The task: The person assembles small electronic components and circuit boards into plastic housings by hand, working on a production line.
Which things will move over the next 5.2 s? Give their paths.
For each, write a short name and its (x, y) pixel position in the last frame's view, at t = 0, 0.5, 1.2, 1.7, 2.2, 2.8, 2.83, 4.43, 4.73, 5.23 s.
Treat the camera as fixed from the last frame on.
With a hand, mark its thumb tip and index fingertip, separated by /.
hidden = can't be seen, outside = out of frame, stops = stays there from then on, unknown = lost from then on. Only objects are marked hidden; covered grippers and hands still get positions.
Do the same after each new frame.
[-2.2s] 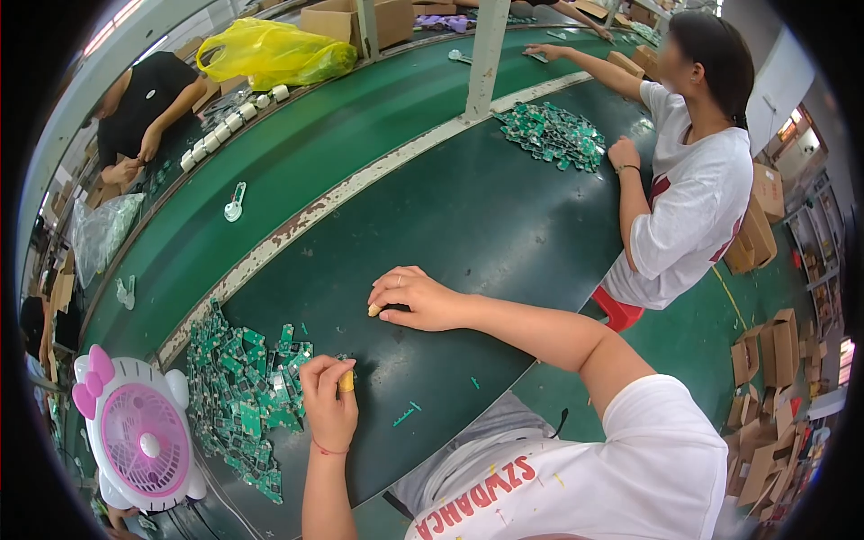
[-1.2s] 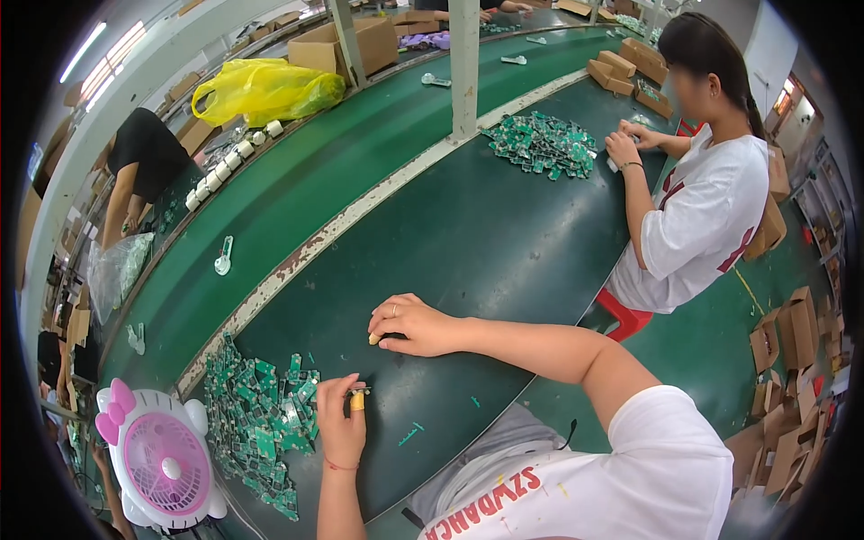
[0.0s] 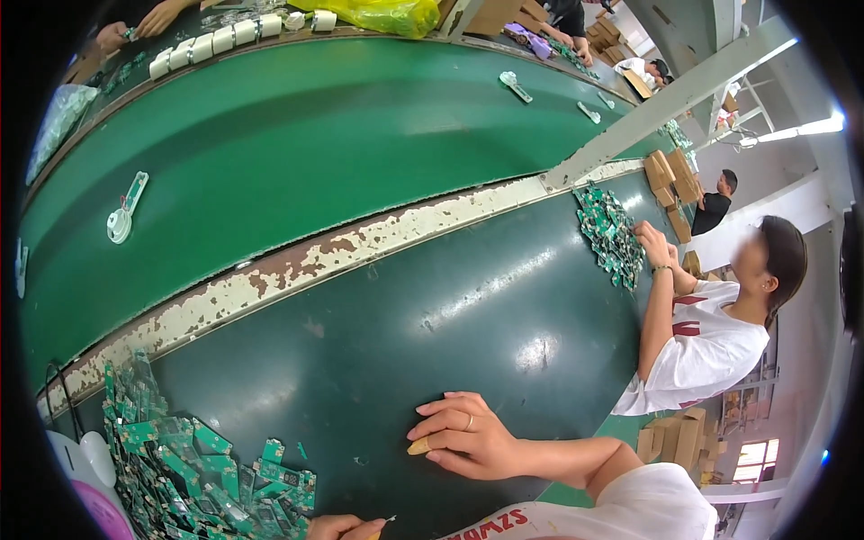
small green circuit board: (389, 520) (380, 517) (362, 489) (372, 482) (367, 481) (381, 483) stops
left hand: (377, 530)/(377, 524) (373, 527)/(372, 518) (344, 497)/(349, 491) (359, 490)/(366, 483) (357, 489)/(363, 482) (370, 492)/(374, 486) stops
right hand: (430, 454)/(418, 448) (428, 452)/(417, 448) (407, 423)/(403, 414) (411, 417)/(403, 409) (407, 415)/(397, 408) (420, 425)/(412, 417) (419, 425)/(411, 417) (424, 419)/(412, 411) (419, 425)/(409, 417) (458, 266)/(454, 246)

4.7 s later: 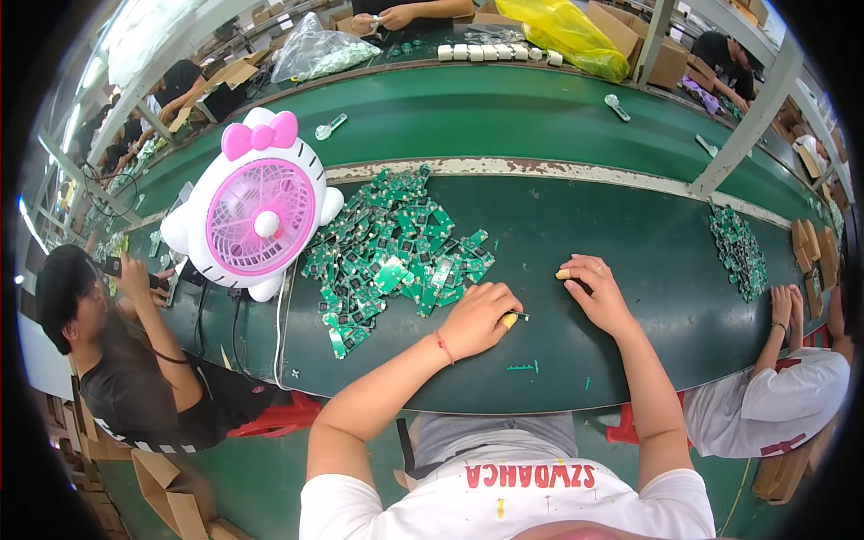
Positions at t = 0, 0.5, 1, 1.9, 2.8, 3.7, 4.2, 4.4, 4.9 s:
small green circuit board: (521, 317) (525, 314) (512, 326) (518, 323) (521, 280) (539, 299) (530, 300) (526, 296) (540, 303)
white plastic housing: (706, 144) (706, 144) (706, 144) (660, 137) (546, 331) (537, 324) (539, 328) (533, 332) (539, 337)
left hand: (511, 319)/(517, 314) (512, 318)/(519, 312) (500, 333)/(511, 322) (506, 332)/(515, 320) (510, 292)/(514, 278) (520, 312)/(538, 292) (523, 312)/(543, 296) (524, 311)/(538, 293) (518, 309)/(547, 290)
right hand: (569, 285)/(565, 276) (622, 212)/(622, 201) (672, 156)/(678, 141) (662, 148)/(670, 141) (550, 321)/(546, 306) (543, 306)/(538, 304) (537, 312)/(531, 316) (535, 319)/(534, 317) (540, 312)/(536, 323)

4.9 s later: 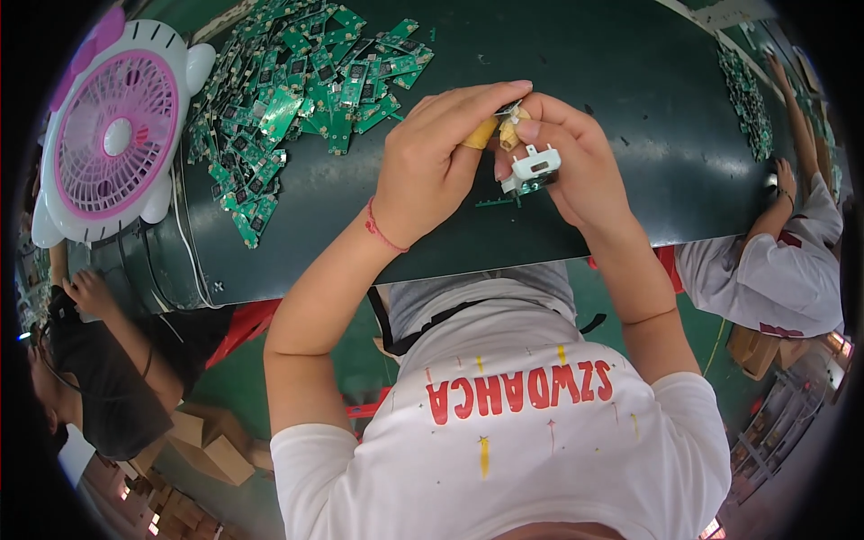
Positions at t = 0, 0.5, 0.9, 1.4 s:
small green circuit board: (510, 109) (509, 115) (490, 70) (480, 104)
white plastic housing: (532, 169) (533, 167) (485, 120) (465, 150)
left hand: (475, 120)/(521, 87) (473, 128)/(521, 92) (475, 118)/(488, 95) (456, 103)/(483, 92)
right hand: (512, 122)/(507, 140) (522, 121)/(499, 126) (510, 113)/(516, 101) (515, 124)/(497, 105)

